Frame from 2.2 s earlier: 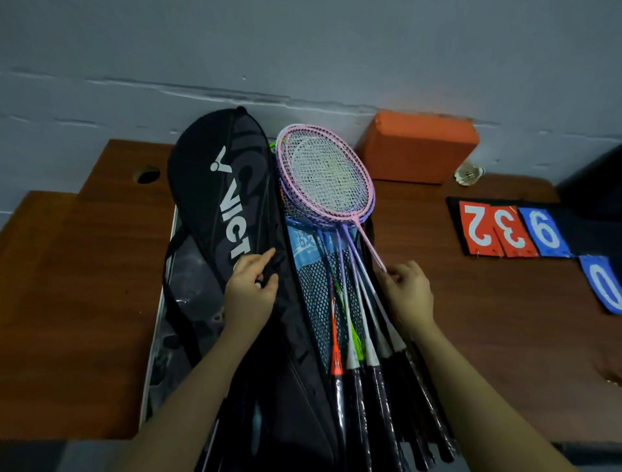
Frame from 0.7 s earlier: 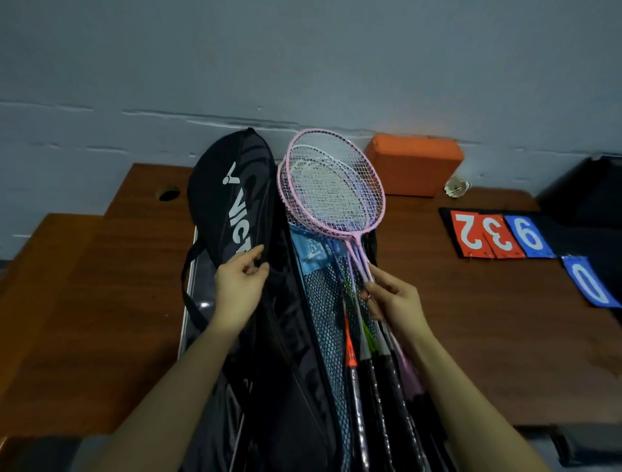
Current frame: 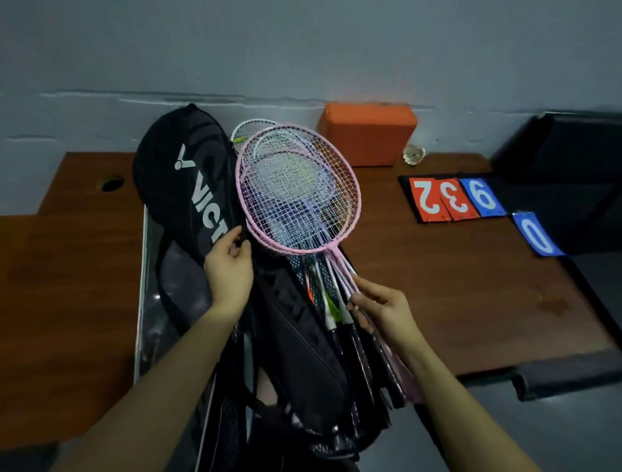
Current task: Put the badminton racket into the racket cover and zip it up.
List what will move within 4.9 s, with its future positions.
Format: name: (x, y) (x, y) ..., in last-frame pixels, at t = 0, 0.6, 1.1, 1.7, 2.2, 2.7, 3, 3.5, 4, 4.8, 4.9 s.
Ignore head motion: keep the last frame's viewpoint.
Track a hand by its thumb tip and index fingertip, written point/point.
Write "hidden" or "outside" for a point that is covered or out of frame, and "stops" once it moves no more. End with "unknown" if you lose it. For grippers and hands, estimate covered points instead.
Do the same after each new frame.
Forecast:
pair of pink badminton rackets: (330, 248) (325, 263) (306, 273) (233, 233) (205, 235) (229, 266) (249, 288) (250, 295) (241, 295) (218, 331) (217, 331)
black Victor racket cover: (238, 268) (244, 269) (246, 270) (203, 265) (169, 255) (182, 278) (198, 298) (199, 303) (193, 305) (167, 345) (163, 344)
left hand: (246, 240)/(239, 225) (253, 239)/(246, 223) (255, 240)/(254, 222) (209, 251)/(204, 230) (188, 242)/(183, 225) (269, 324)/(253, 305) (294, 380)/(267, 348) (269, 388)/(266, 358) (286, 391)/(274, 368) (236, 414)/(231, 391) (237, 416)/(231, 393)
right hand: (352, 297)/(348, 276) (349, 311)/(344, 288) (336, 323)/(326, 297) (258, 275)/(259, 254) (231, 272)/(235, 255) (303, 335)/(298, 317) (348, 418)/(329, 349) (359, 428)/(343, 360) (349, 412)/(335, 362) (283, 435)/(278, 382) (268, 411)/(276, 372)

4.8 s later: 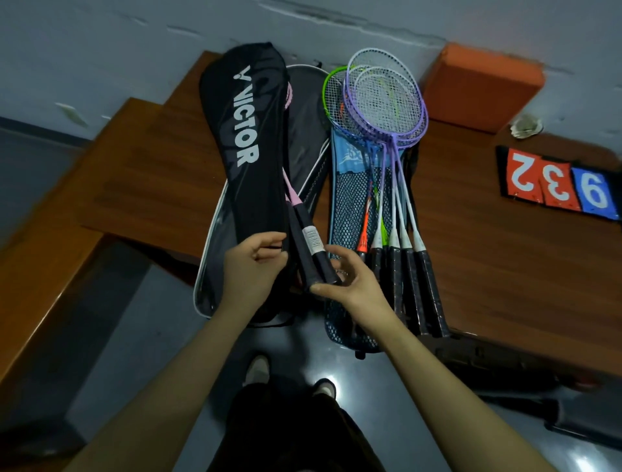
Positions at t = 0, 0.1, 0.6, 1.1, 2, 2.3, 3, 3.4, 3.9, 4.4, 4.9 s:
pair of pink badminton rackets: (290, 188) (282, 185) (227, 214) (166, 216) hidden hidden hidden hidden hidden hidden outside
black Victor racket cover: (253, 175) (251, 172) (221, 159) (198, 157) (210, 159) (215, 161) (262, 171) (261, 153) (259, 146) (243, 135) (233, 138)
left hand: (284, 255)/(286, 234) (285, 254)/(287, 233) (257, 243)/(258, 222) (235, 236)/(234, 215) (236, 254)/(228, 232) (234, 254)/(236, 241) (286, 245)/(285, 224) (268, 151)/(271, 136) (264, 103)/(266, 89) (263, 60)/(253, 54) (237, 71)/(236, 57)
right hand: (314, 288)/(322, 252) (308, 265)/(323, 241) (272, 267)/(277, 231) (249, 252)/(251, 226) (247, 247)/(254, 227) (242, 257)/(242, 240) (317, 258)/(318, 251) (296, 167)/(307, 165) (280, 118)/(292, 117) (258, 101)/(259, 90) (248, 85)/(252, 77)

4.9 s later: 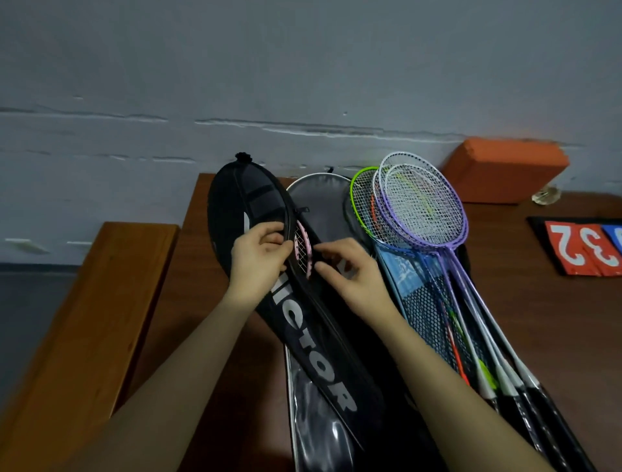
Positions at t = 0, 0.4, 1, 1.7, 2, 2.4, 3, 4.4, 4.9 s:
black Victor racket cover: (311, 331) (298, 336) (296, 338) (308, 326) (311, 331) (314, 340) (335, 341) (364, 384) (366, 381)
left hand: (291, 241)/(284, 223) (282, 266)/(274, 237) (275, 235)/(282, 203) (288, 203)/(291, 203) (286, 203)/(289, 200) (314, 270)/(317, 266) (331, 255)/(333, 256) (404, 378)/(400, 354) (393, 371)/(395, 360)
right hand: (316, 263)/(314, 249) (295, 235)/(294, 218) (301, 236)/(296, 232) (331, 261)/(329, 261) (346, 281)/(353, 284) (338, 276)/(340, 278) (387, 332)/(386, 331) (426, 396)/(426, 398) (446, 415)/(446, 416)

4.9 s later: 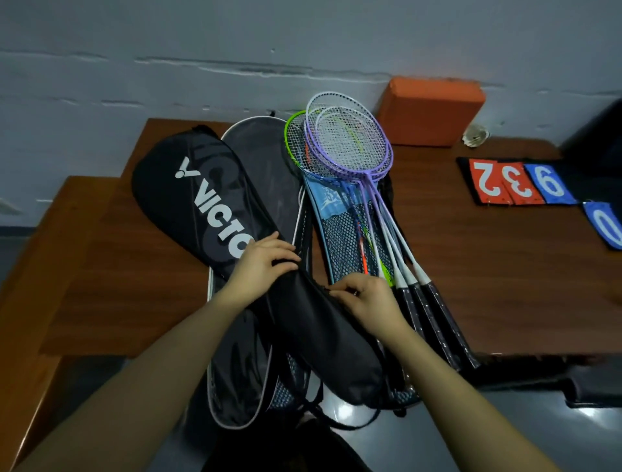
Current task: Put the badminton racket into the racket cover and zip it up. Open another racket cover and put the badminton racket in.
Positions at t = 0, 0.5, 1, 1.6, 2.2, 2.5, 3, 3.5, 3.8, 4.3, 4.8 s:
black Victor racket cover: (267, 268) (265, 254) (273, 245) (259, 235) (249, 237) (237, 251) (221, 258) (163, 235) (131, 249) (126, 255) (124, 254)
clear-front racket cover with white piping: (277, 204) (277, 204) (277, 204) (277, 204) (277, 204) (277, 204) (277, 204) (277, 204) (277, 204) (277, 204) (292, 258)
left hand: (294, 263)/(298, 256) (339, 294)/(344, 281) (344, 274)/(347, 270) (331, 269)/(328, 247) (277, 275)/(247, 251) (253, 276)/(219, 253) (222, 270)/(197, 247) (145, 249)/(129, 215) (111, 262)/(99, 235) (104, 281)/(105, 269) (172, 252)/(179, 236)
right hand: (332, 292)/(332, 293) (362, 296)/(361, 296) (386, 296)/(384, 294) (387, 312)/(383, 300) (303, 260)/(303, 234) (281, 272)/(281, 248) (257, 266)/(256, 252) (182, 254)/(192, 230) (146, 251)/(156, 226) (142, 271)/(156, 251) (233, 252)/(240, 241)

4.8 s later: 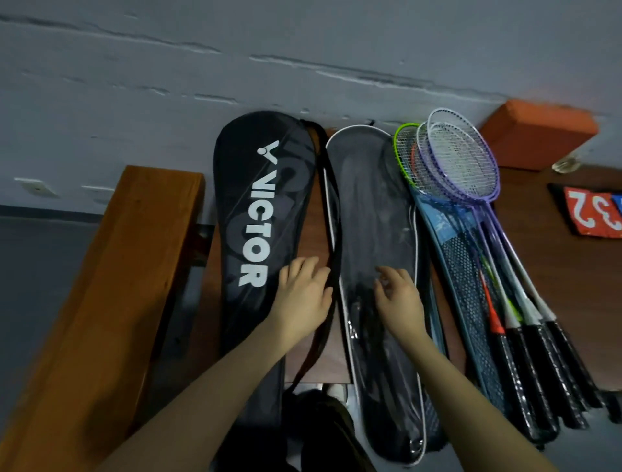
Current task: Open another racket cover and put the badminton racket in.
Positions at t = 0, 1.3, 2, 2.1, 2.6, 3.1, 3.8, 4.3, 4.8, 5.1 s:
clear-front racket cover with white piping: (379, 272) (431, 261) (374, 277) (373, 283) (389, 294) (438, 299) (480, 280) (536, 263) (563, 252) (538, 253)
left hand: (331, 282)/(328, 263) (376, 241)/(373, 219) (337, 254)/(326, 240) (356, 233)/(343, 217) (370, 233)/(368, 215) (377, 263)/(366, 221) (418, 235)/(418, 198) (442, 223)/(438, 195) (447, 228)/(444, 201) (453, 225)/(449, 204)
right hand: (377, 280)/(378, 267) (418, 263)/(428, 241) (367, 261)/(378, 251) (367, 266)/(382, 261) (389, 271)/(399, 248) (412, 257)/(419, 226) (448, 222)/(454, 191) (466, 223)/(466, 200) (474, 227)/(469, 211) (511, 242)/(511, 232)

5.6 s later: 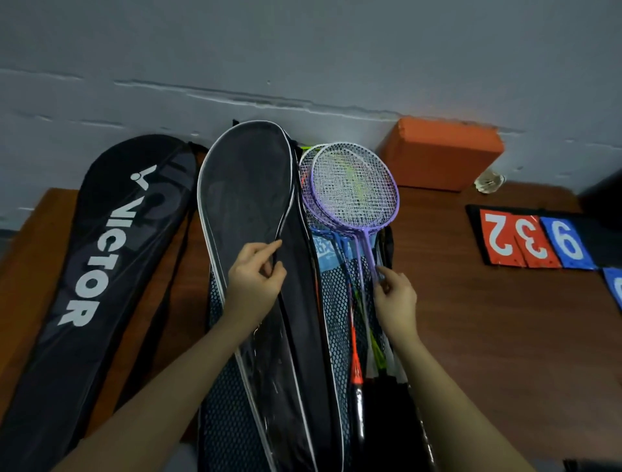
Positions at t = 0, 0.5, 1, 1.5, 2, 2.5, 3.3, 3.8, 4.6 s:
clear-front racket cover with white piping: (277, 302) (272, 298) (269, 305) (281, 307) (296, 304) (296, 300) (275, 302) (279, 301) (305, 353)
pair of purple-and-white badminton rackets: (364, 232) (366, 233) (359, 239) (400, 257) (397, 296) (372, 310) (296, 261) (307, 276) (321, 306)
left hand: (278, 262)/(279, 240) (280, 263)/(280, 238) (278, 259)/(277, 235) (289, 252)/(288, 229) (300, 245)/(295, 223) (309, 250)/(302, 226) (282, 265)/(286, 240) (307, 266)/(305, 244) outside/(332, 431)
right hand: (379, 280)/(377, 267) (371, 268)/(376, 253) (367, 280)/(365, 270) (408, 300)/(407, 291) (412, 341)/(411, 338) (393, 355)/(389, 346) (307, 307)/(301, 292) (331, 326)/(332, 304) outside

